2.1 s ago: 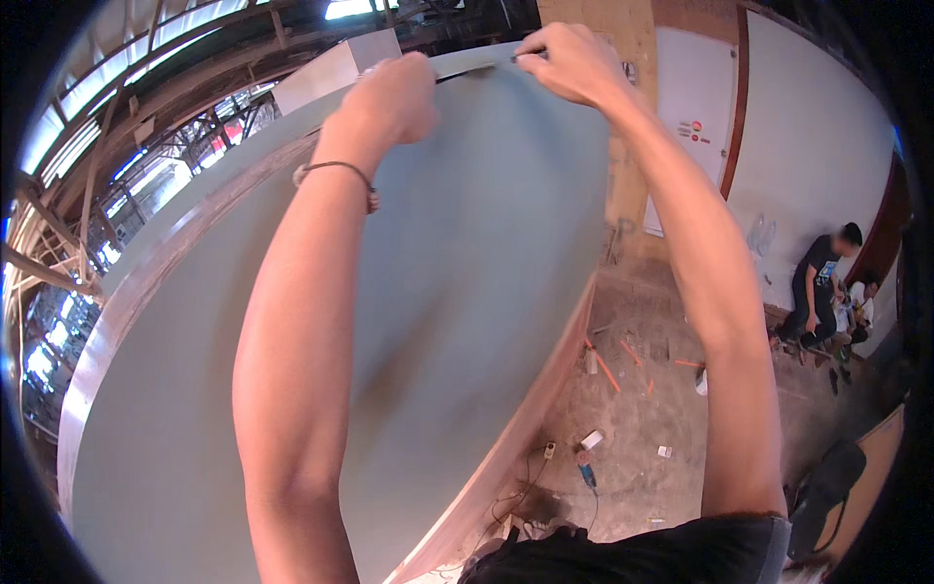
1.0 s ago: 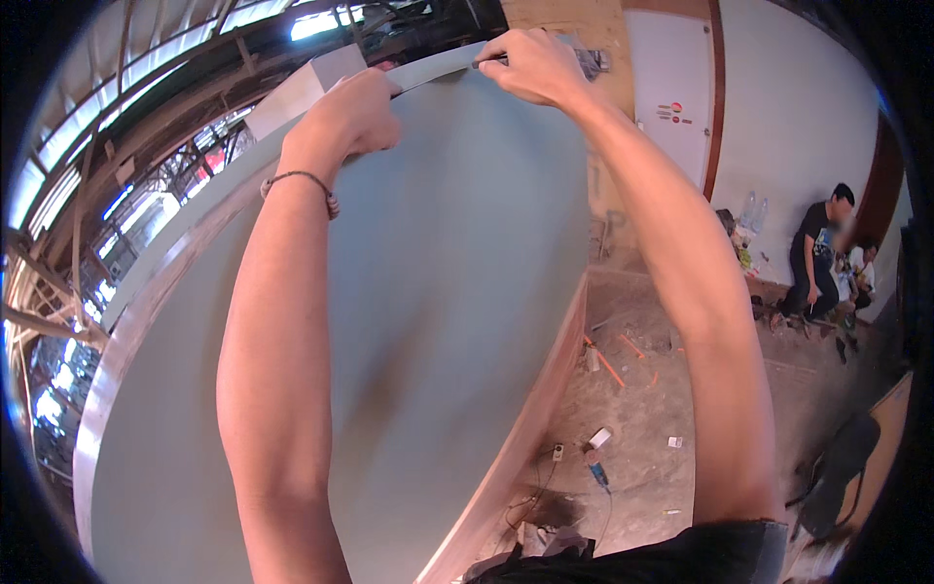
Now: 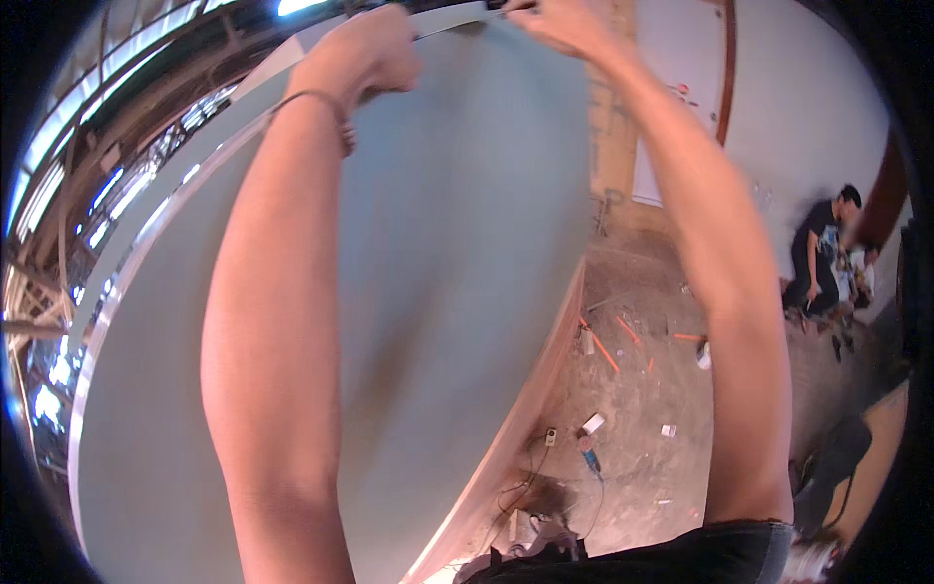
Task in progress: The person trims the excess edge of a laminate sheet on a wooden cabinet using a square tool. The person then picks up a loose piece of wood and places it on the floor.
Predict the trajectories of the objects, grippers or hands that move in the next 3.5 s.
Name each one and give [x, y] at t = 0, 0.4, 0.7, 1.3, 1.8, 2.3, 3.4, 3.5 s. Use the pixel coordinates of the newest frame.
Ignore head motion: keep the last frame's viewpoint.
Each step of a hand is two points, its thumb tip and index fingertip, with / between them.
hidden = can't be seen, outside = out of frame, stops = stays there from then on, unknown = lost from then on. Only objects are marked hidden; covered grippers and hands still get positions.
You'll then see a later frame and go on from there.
metal try square with black and red handle: [505, 10] [507, 12] [498, 13] [497, 11] [516, 11] [508, 19] [744, 288] [701, 288]
left hand: [391, 76]/[409, 52] [390, 76]/[409, 38] [389, 83]/[400, 46] [387, 64]/[395, 48] [386, 73]/[397, 64] [384, 80]/[399, 76] [138, 356]/[114, 327] [120, 475]/[79, 453]
right hand: [516, 15]/[512, 12] [516, 14]/[509, 11] [511, 14]/[504, 11] [514, 7]/[511, 6] [523, 10]/[521, 4] [522, 18]/[525, 16] [738, 323]/[725, 275] [707, 331]/[696, 269]

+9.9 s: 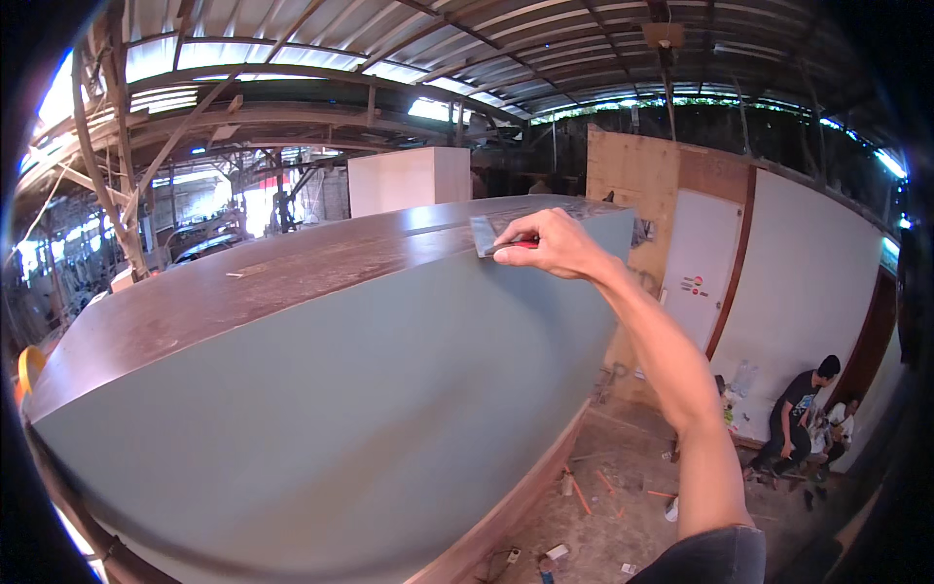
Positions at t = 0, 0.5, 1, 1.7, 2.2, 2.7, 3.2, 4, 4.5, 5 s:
metal try square with black and red handle: [495, 247] [505, 256] [427, 269] [119, 319] [646, 418] [612, 484] [583, 527] [490, 318] [429, 288] [380, 285]
right hand: [507, 259]/[514, 248] [515, 269]/[518, 256] [438, 289]/[445, 262] [124, 372]/[149, 301] [622, 435]/[627, 426] outside [571, 533]/[585, 526] [494, 351]/[499, 296] [448, 312]/[437, 274] [405, 308]/[403, 271]

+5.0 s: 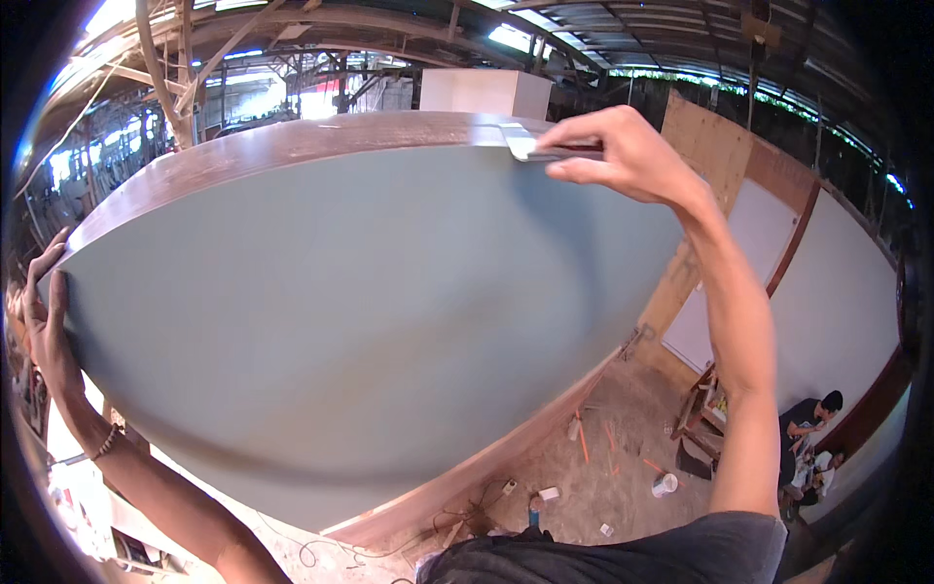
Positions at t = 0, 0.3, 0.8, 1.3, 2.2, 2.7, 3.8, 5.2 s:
metal try square with black and red handle: [533, 150] [526, 147] [541, 158] [540, 158] [516, 161] [405, 160] hidden [548, 580]
left hand: [60, 268]/[62, 244] [61, 274]/[61, 248] [66, 273]/[63, 249] [69, 276]/[64, 252] [71, 273]/[66, 252] [74, 270]/[69, 251] [547, 173]/[562, 143] unknown
right hand: [558, 172]/[551, 146] [555, 174]/[541, 144] [560, 188]/[553, 153] [560, 185]/[552, 153] [530, 189]/[524, 159] [424, 195]/[425, 159] [551, 576]/outside [544, 577]/outside

